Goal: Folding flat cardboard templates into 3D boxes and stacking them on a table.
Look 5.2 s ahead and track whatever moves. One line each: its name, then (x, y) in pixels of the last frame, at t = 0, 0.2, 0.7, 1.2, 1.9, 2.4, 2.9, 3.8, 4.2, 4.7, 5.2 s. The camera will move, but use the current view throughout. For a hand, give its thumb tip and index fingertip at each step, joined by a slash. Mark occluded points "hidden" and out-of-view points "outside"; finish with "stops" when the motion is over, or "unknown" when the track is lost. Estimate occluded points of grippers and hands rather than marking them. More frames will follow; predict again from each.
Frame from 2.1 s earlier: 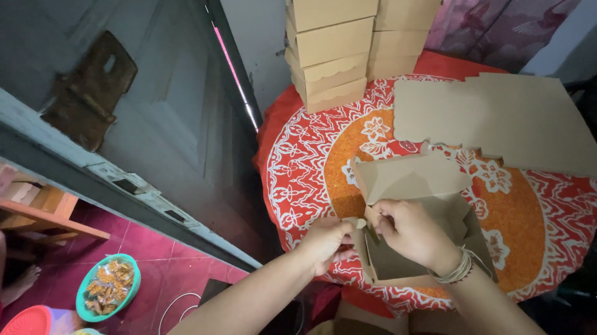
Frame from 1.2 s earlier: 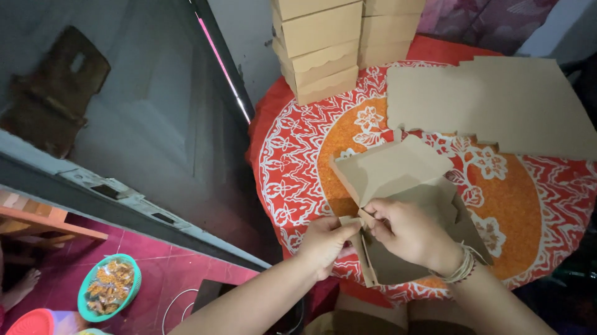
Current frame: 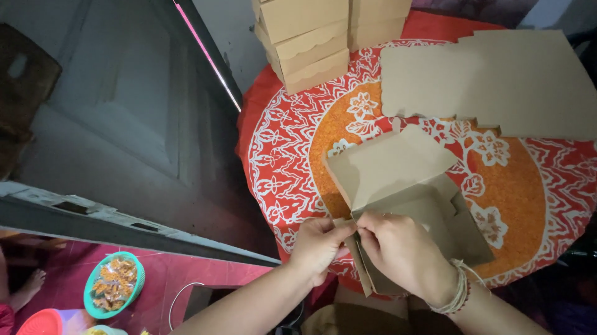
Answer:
brown cardboard box with scalloped lid: (405, 201) (407, 203) (409, 202) (409, 202) (400, 201) (402, 210) (396, 218) (397, 216) (399, 213) (398, 217) (389, 202)
left hand: (355, 225)/(345, 235) (356, 220)/(349, 231) (344, 218)/(347, 221) (353, 213)/(349, 228) (354, 225)/(345, 223) (346, 234)/(353, 233) (345, 236)/(349, 251) (346, 248)/(347, 254) (347, 248)/(348, 253) (352, 252)/(353, 264) (341, 235)/(343, 244)
right hand: (367, 231)/(372, 239) (367, 228)/(370, 234) (366, 227)/(364, 234) (364, 230)/(360, 238) (394, 225)/(379, 217) (441, 197)/(463, 206) (441, 197)/(457, 211) outside/(572, 173) outside (540, 197)/(508, 182) (430, 177)/(431, 183)

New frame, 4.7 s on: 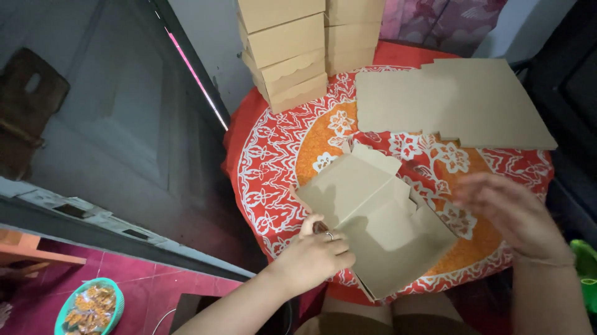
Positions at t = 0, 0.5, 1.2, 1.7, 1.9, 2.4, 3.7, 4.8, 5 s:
brown cardboard box with scalloped lid: (375, 218) (367, 205) (360, 182) (357, 193) (358, 191) (348, 177) (335, 180) (328, 177) (327, 178)
left hand: (337, 252)/(338, 262) (326, 237)/(328, 245) (316, 231)/(330, 225) (321, 239)/(322, 234) (316, 233)/(317, 229) (330, 239)/(312, 234) (374, 170)/(357, 186) (354, 166)/(358, 167) (355, 170)/(360, 170)
right hand: (490, 193)/(465, 182) (402, 182)/(403, 187) (387, 162)/(381, 156) (392, 180)/(381, 173) (390, 182)/(379, 174) (386, 168)/(379, 166) (368, 191)/(367, 182) (382, 168)/(376, 151) (380, 168)/(375, 152)

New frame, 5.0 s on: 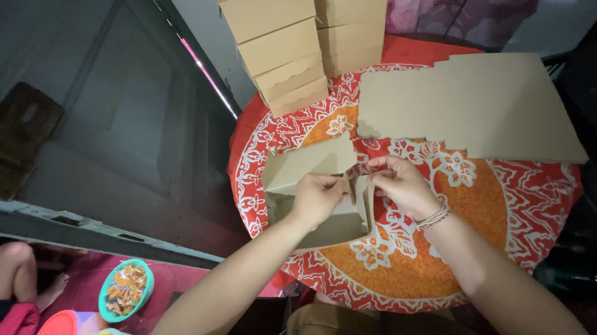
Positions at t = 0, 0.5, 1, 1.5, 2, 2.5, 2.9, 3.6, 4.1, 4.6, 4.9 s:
left hand: (342, 184)/(349, 183) (344, 184)/(350, 184) (346, 183)/(351, 180) (348, 183)/(354, 179) (350, 180)/(356, 182) (349, 186)/(351, 184) (351, 187)/(353, 186) (346, 189)/(354, 191) (355, 199)/(354, 194) (360, 195)/(355, 191) (358, 193)/(353, 185)
right hand: (372, 181)/(369, 164) (370, 184)/(371, 163) (358, 185)/(364, 167) (356, 187)/(363, 169) (356, 188)/(364, 171) (358, 183)/(365, 167) (360, 185)/(367, 169) (360, 189)/(365, 172) (361, 189)/(368, 172) (359, 186)/(368, 170) (362, 179)/(365, 169)

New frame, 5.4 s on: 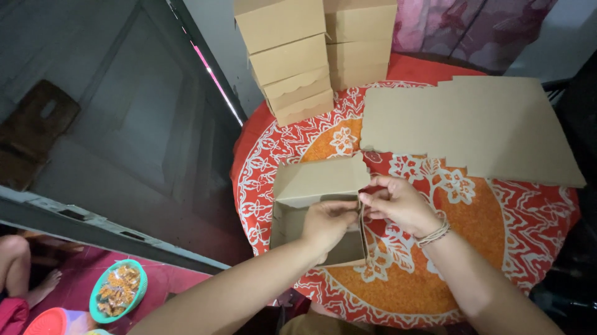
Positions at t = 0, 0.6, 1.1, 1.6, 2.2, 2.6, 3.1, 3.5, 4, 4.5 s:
brown cardboard box with scalloped lid: (319, 208) (317, 209) (363, 164) (354, 162) (309, 175) (300, 172) (286, 177) (288, 180) (324, 169) (327, 164)
left hand: (359, 214)/(358, 204) (354, 209)/(353, 213) (352, 224)/(349, 218) (341, 211)/(335, 215) (325, 232)/(326, 222) (325, 220)/(322, 219) (318, 215)/(316, 218) (321, 217)/(317, 219) (325, 223)/(318, 220) (327, 231)/(323, 230)
right hand: (359, 197)/(362, 187) (358, 206)/(361, 194) (394, 166)/(390, 175) (448, 154)/(429, 125) (355, 210)/(355, 195) (356, 225)/(355, 204) (342, 216)/(343, 220) (332, 217)/(342, 221) (337, 228)/(345, 230) (330, 222)/(333, 227)

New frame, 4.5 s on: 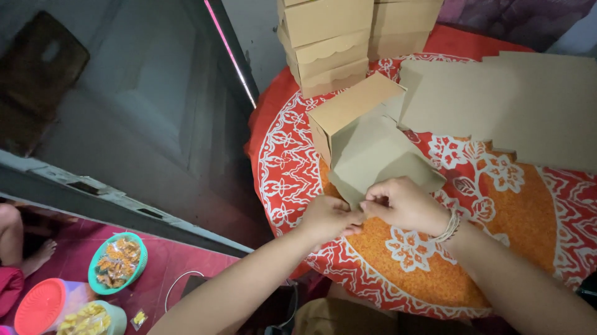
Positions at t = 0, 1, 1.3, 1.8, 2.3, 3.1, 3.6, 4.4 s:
right hand: (368, 205)/(371, 211) (364, 205)/(359, 207) (365, 202)/(360, 206) (366, 203)/(361, 207) (367, 203)/(362, 205) (366, 207)/(358, 207) stops

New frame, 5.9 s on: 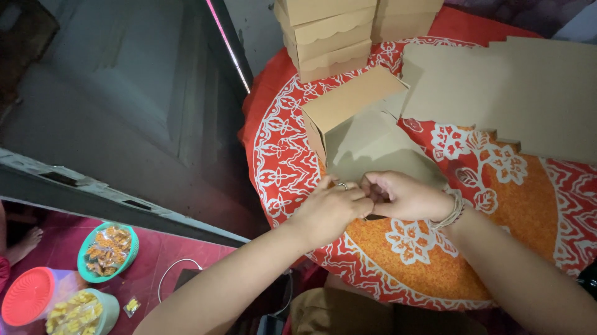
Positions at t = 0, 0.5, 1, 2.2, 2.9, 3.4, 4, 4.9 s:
brown cardboard box with scalloped lid: (366, 136) (367, 136) (369, 143) (357, 145) (364, 156) (360, 155) stops
left hand: (362, 214)/(362, 213) (359, 223)/(361, 214) (342, 210)/(354, 217) (379, 234)/(371, 224) (385, 229)/(384, 234) (380, 234)/(380, 228) (383, 240)/(380, 227) (386, 244)/(383, 225)
right hand: (368, 211)/(362, 200) (371, 209)/(366, 200) (417, 147)/(423, 137) (391, 203)/(403, 213) (392, 232)/(395, 247) (391, 230)/(387, 239) (389, 229)/(386, 233) (390, 236)/(389, 239)

